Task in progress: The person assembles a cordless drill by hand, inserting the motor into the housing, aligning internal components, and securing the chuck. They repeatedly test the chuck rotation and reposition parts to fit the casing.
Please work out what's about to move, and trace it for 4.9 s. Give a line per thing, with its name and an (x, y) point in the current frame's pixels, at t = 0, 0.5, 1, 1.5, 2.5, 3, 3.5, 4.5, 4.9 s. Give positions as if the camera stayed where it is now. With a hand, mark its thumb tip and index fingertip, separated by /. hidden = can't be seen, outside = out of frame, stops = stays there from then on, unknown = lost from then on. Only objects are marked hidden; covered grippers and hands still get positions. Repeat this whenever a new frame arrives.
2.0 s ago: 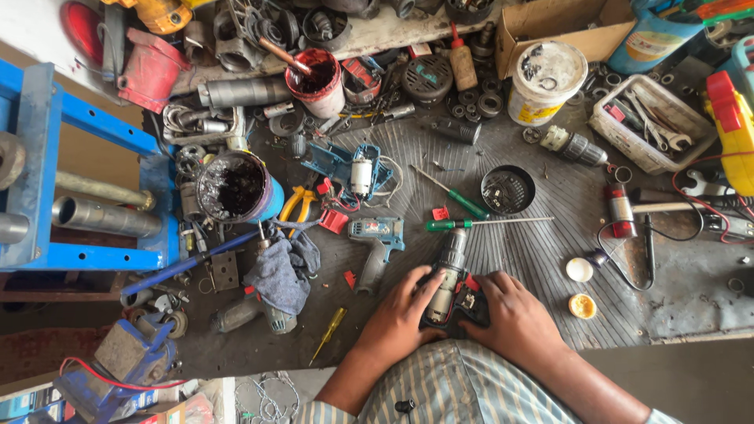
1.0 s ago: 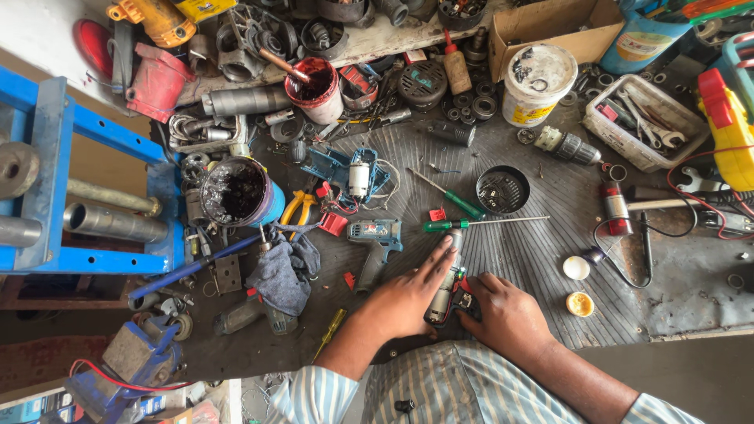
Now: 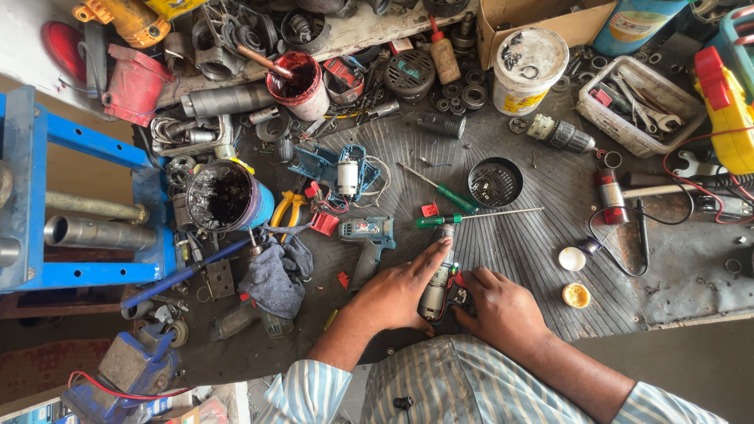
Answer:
left hand: (430, 337)/(446, 238) (434, 335)/(429, 270) (434, 332)/(431, 274) stops

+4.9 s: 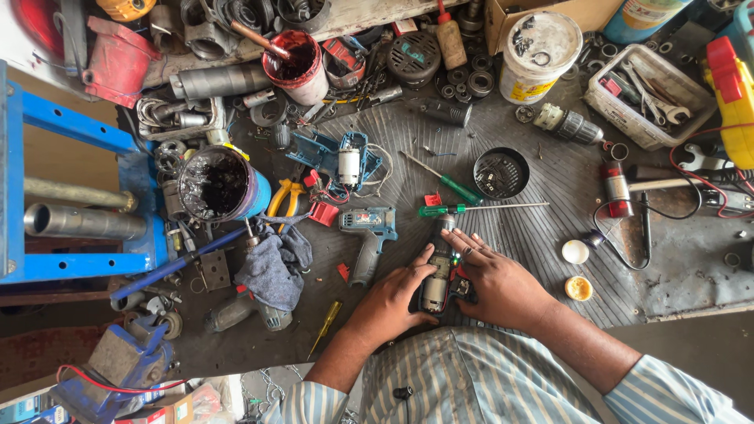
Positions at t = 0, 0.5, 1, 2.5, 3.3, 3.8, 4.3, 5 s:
left hand: (434, 324)/(431, 269) (434, 324)/(431, 269) (434, 323)/(431, 269) (433, 323)/(432, 269) (435, 320)/(408, 240) (432, 265)/(441, 242) (443, 260)/(454, 246) (429, 196)/(424, 188)
right hand: (460, 299)/(457, 263) (460, 300)/(459, 270) (458, 299)/(459, 268) (459, 301)/(464, 264) (462, 305)/(478, 249) (462, 310)/(485, 273) (446, 319)/(481, 286) (477, 260)/(482, 237)

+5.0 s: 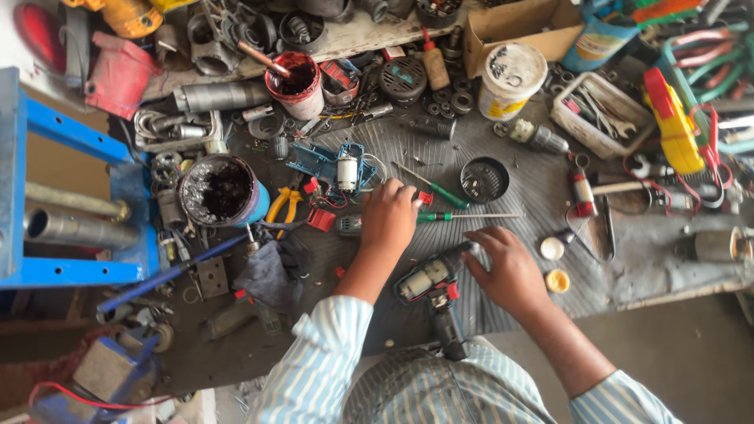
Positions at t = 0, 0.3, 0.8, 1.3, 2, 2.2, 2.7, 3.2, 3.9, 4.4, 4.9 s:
small red slider switch: (424, 198) (426, 202) (416, 242) (418, 253) (422, 263) stops
left hand: (418, 204)/(413, 196) (422, 202)/(416, 200) (412, 247)/(409, 235) (412, 260)/(411, 252) (415, 270)/(410, 267) (416, 276)/(412, 272) (421, 274)/(420, 261) (419, 274)/(422, 266) (419, 274)/(422, 267) (411, 276)/(418, 260) (417, 273)/(418, 258)
right hand: (465, 259)/(468, 238) (462, 260)/(457, 240) (457, 294)/(439, 242) (452, 292)/(445, 256) (456, 295)/(443, 261) (459, 298)/(443, 264) (455, 295)/(441, 261) stops

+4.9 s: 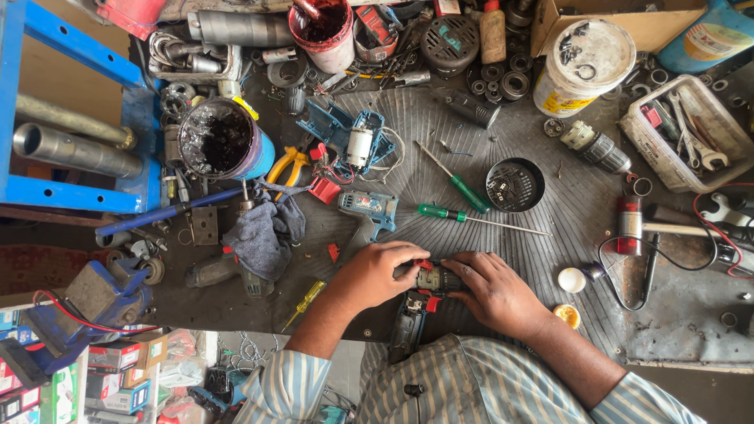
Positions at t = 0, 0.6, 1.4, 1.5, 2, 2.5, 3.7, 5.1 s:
small yellow screwdriver: (305, 304) (305, 304) (305, 304) (305, 304) (305, 304) (318, 284) (397, 263) (400, 259)
left hand: (418, 269)/(422, 254) (424, 275)/(415, 263) (423, 284)/(424, 267) (420, 287)/(423, 267) (419, 275)/(412, 262) (328, 288)/(318, 276) (415, 264)/(400, 252) (416, 258)/(405, 248)
right hand: (452, 300)/(446, 261) (457, 300)/(432, 253) (455, 299)/(433, 259) (456, 299)/(434, 259) (456, 298)/(433, 256) (452, 300)/(432, 252) (455, 296)/(432, 249) (454, 292)/(431, 243)

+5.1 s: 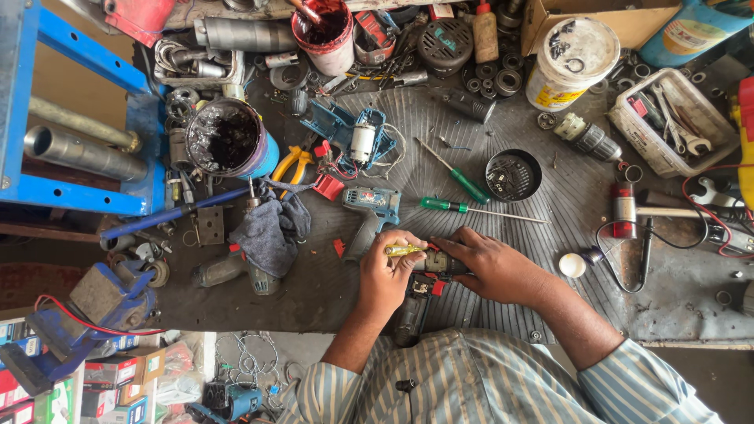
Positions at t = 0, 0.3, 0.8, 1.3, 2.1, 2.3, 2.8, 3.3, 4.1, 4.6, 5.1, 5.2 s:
left hand: (419, 250)/(408, 241) (422, 252)/(411, 241) (422, 258)/(406, 247) (420, 267)/(408, 232) (418, 278)/(424, 243) (419, 277)/(423, 241) (419, 277)/(420, 234) (419, 276)/(424, 242) (385, 272)/(379, 246) (407, 269)/(405, 244) (403, 263)/(395, 245) (403, 259)/(393, 245)
right hand: (458, 284)/(433, 237) (457, 285)/(432, 237) (458, 285)/(432, 238) (458, 285)/(433, 238) (456, 287)/(431, 240) (456, 287)/(432, 239) (453, 283)/(432, 239) (454, 283)/(432, 240) (460, 275)/(444, 236) (437, 252)/(442, 248) (451, 278)/(448, 241) (447, 277)/(445, 243)

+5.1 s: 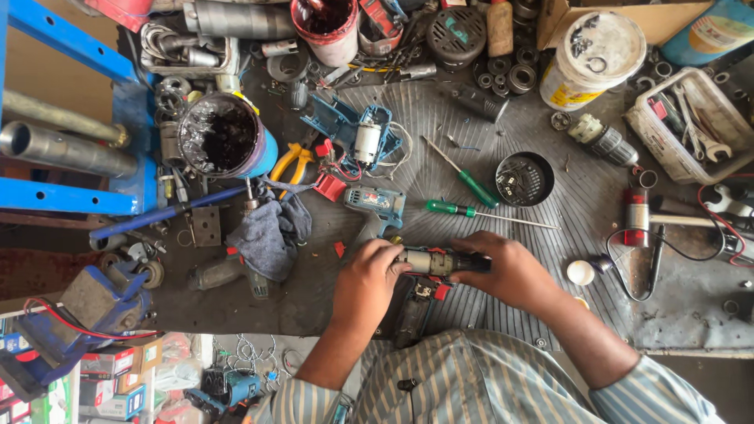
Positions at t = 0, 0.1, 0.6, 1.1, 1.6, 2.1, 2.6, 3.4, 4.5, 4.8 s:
left hand: (407, 265)/(398, 247) (406, 261)/(397, 246) (413, 317)/(387, 295) (443, 327)/(443, 317) (424, 261)/(432, 247) (430, 259)/(433, 251) (428, 262)/(431, 253) (418, 259)/(422, 224) (431, 288)/(462, 239) (431, 288)/(461, 238)
right hand: (456, 282)/(454, 243) (451, 280)/(450, 245) (466, 292)/(476, 265) (449, 328)/(482, 275) (448, 322)/(485, 263) (426, 311)/(480, 263) (426, 311)/(480, 261) (443, 315)/(492, 269) (452, 304)/(476, 277) (451, 304)/(478, 275)

